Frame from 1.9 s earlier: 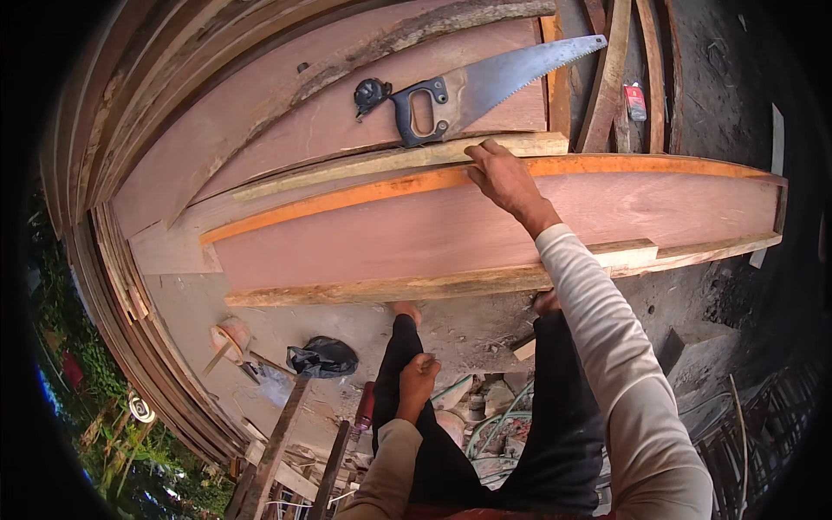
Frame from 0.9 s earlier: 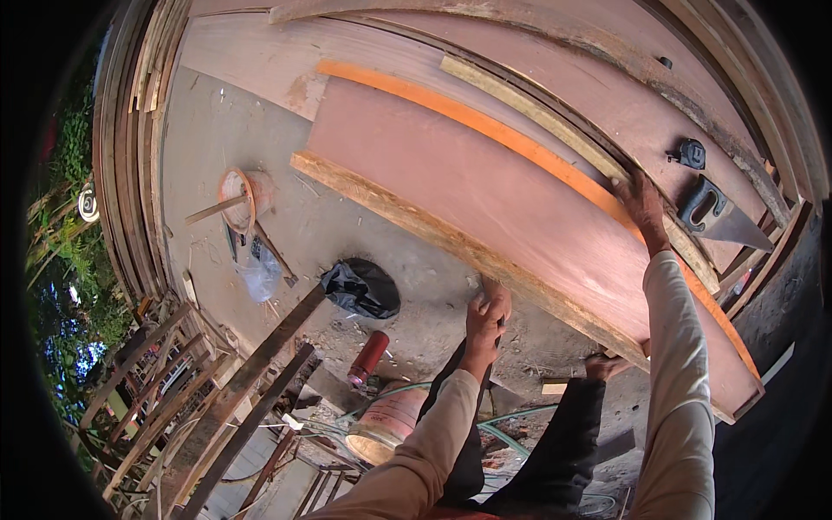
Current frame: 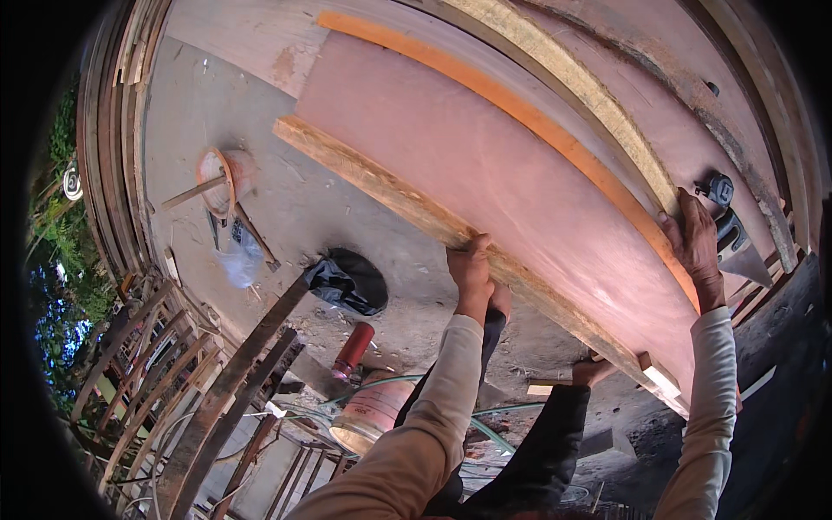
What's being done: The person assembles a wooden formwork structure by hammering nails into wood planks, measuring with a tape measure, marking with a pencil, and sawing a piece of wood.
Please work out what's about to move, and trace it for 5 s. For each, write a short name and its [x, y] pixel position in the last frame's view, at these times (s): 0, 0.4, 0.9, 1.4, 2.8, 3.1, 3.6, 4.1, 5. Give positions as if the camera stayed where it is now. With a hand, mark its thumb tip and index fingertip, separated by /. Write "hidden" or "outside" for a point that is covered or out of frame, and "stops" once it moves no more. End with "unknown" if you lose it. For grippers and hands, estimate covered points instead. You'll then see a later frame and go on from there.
pale yellow wooden batten: [585, 84] [579, 109] [608, 154] [651, 357] [541, 160] [541, 160] [546, 175] [490, 168] [429, 164]
left hand: [485, 234]/[465, 225] [480, 233]/[465, 227] [474, 235]/[459, 224] [468, 229]/[464, 222] [446, 179]/[447, 133] [470, 182]/[469, 136] [471, 200]/[473, 151] [483, 189]/[479, 143] [478, 163]/[467, 115]
right hand: [667, 218]/[682, 191] [655, 221]/[670, 196] [666, 252]/[691, 220] [544, 367]/[560, 345] [599, 235]/[602, 231] [620, 210]/[633, 212] [613, 216]/[633, 225] [618, 207]/[638, 214] [629, 190]/[653, 201]

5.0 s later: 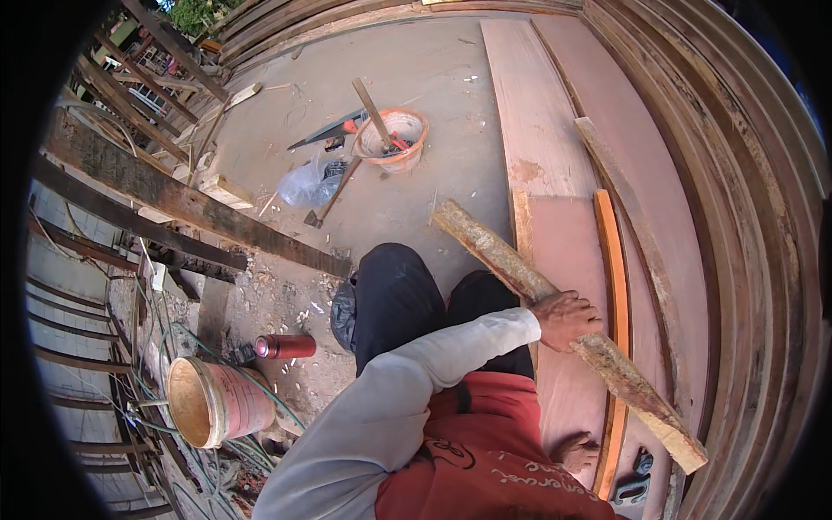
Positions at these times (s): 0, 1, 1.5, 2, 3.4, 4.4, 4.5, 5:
pale yellow wooden batten: [566, 325] [404, 146] [453, 227] [455, 193] [478, 191] [480, 196] stops
orange carpenter's pencil: hidden hidden hidden hidden [549, 318] [578, 282] [584, 266] [542, 219]
left hand: [572, 349]/[597, 323] [436, 161]/[409, 153] [416, 240]/[426, 212] [458, 207]/[457, 189] [458, 198]/[455, 189] [462, 203]/[459, 189] stops
right hand: [593, 435]/[598, 452] [551, 252]/[568, 214] [561, 256]/[558, 210] unknown

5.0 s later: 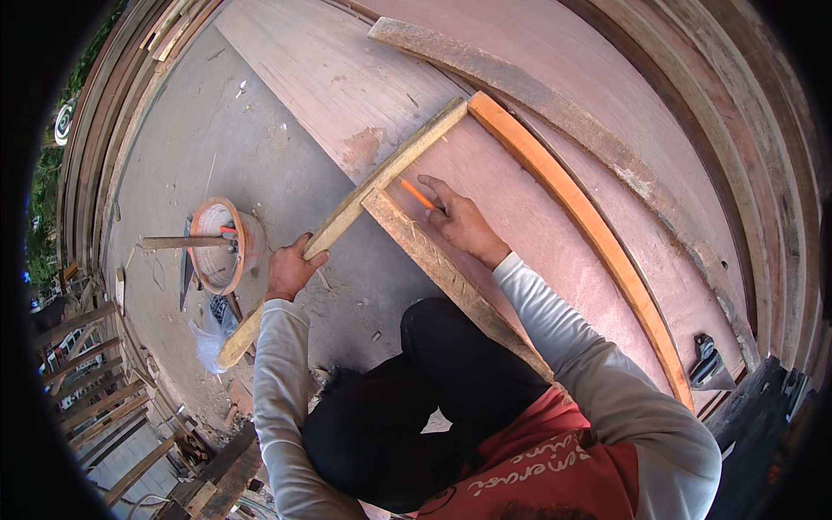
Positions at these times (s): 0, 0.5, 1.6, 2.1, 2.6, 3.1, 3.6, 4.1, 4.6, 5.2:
pale yellow wooden batten: [338, 224] [338, 224] [331, 220] [442, 165] [588, 204] [621, 194] [612, 191] [577, 155] [576, 133] [561, 131]
hand saw with dark handle: [710, 370] [710, 370] [710, 370] [710, 370] [710, 370] [710, 370] [715, 376] [714, 470] [682, 341] [657, 300]
orange carpenter's pencil: [420, 196] [401, 197] [497, 233] [603, 296] [592, 297] [602, 304] stops
left hand: [327, 254]/[310, 234] [327, 255]/[310, 235] [317, 253]/[306, 240] [376, 238]/[368, 242] [577, 210]/[550, 199] [605, 199]/[594, 169] [617, 218]/[621, 174] [598, 183]/[605, 142] [633, 173]/[638, 137] [649, 137]/[625, 137]
right hand: [427, 215]/[420, 191] [411, 209]/[404, 196] [511, 253]/[505, 233] [605, 316]/[613, 301] [596, 315]/[604, 302] [635, 332]/[648, 326] [692, 350]/[712, 348] [665, 498]/[682, 499] [626, 439]/[663, 423] [622, 391]/[647, 377]

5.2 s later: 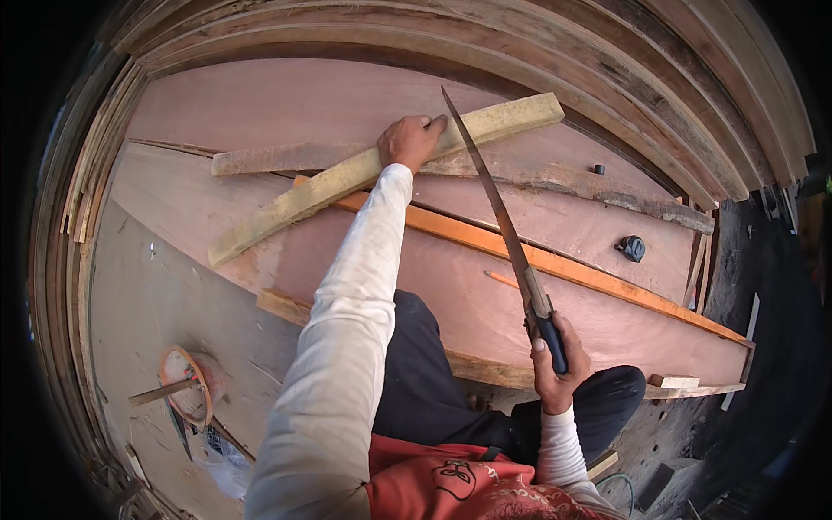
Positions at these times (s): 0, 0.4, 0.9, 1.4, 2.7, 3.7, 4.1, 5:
hand saw with dark handle: [512, 244] [509, 239] [497, 213] [491, 204] [491, 181] [485, 193] [490, 181] [483, 180]
left hand: [443, 118]/[429, 132] [445, 120]/[431, 131] [444, 122]/[431, 132] [442, 123]/[429, 134] [453, 154]/[438, 125] [446, 157]/[432, 127] [455, 151]/[439, 129] [451, 157]/[440, 129]
right hand: [537, 341]/[555, 314] [539, 337]/[554, 310] [531, 316]/[544, 286] [523, 296]/[536, 266] [519, 253]/[529, 227] [516, 290]/[528, 261] [515, 262]/[525, 232] [507, 254]/[519, 226]

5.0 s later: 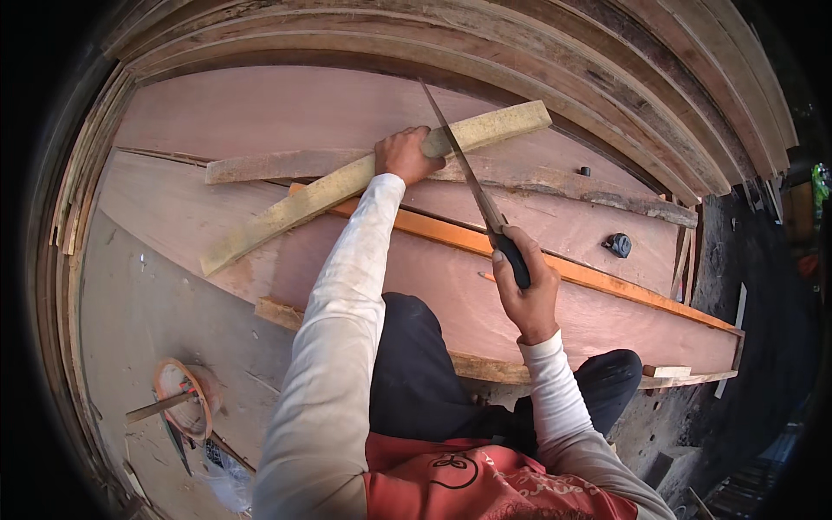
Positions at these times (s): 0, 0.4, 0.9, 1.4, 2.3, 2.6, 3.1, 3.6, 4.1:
hand saw with dark handle: [476, 188] [478, 200] [475, 176] [472, 180] [466, 177] [483, 229] [473, 180] [470, 189] [469, 209]
right hand: [499, 258]/[509, 231] [503, 275]/[513, 248] [499, 255]/[508, 228] [495, 247]/[506, 219] [491, 243]/[500, 215] [507, 314]/[520, 287] [498, 257]/[507, 229] [489, 263]/[502, 233] [496, 298]/[505, 269]

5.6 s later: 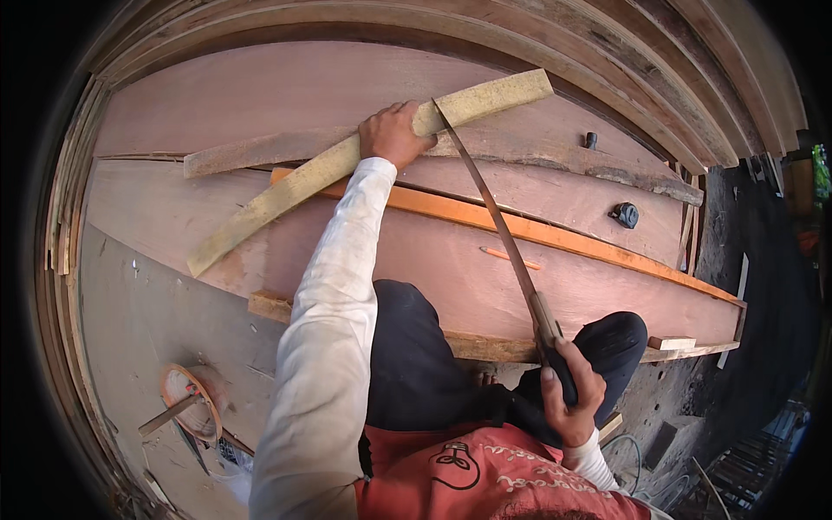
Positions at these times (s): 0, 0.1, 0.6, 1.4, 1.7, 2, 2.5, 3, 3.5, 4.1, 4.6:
pale yellow wooden batten: [351, 152] [353, 159] [355, 154] [344, 160] [345, 159] [336, 164] [336, 164] [336, 161] [331, 164] [352, 163] [341, 162]
hand saw with dark handle: [510, 244] [471, 172] [458, 134] [478, 189] [514, 269] [471, 197] [491, 245] [518, 277] [517, 277] [482, 177] [482, 203]
left hand: [431, 138]/[414, 108] [430, 142]/[415, 114] [430, 138]/[416, 109] [428, 137]/[410, 112] [428, 143]/[410, 116] [421, 150]/[406, 124] [421, 138]/[401, 113] [421, 140]/[403, 110] [417, 135]/[401, 118] [439, 141]/[422, 112] [424, 144]/[407, 112]
right hand: [552, 368]/[558, 340] [501, 253]/[508, 224] [482, 194]/[489, 164] [510, 272]/[519, 240] [548, 369]/[553, 342] [496, 275]/[505, 239] [522, 340]/[530, 308] [552, 377]/[562, 345] [558, 384]/[564, 350] [506, 237]/[510, 208] [515, 276]/[520, 247]

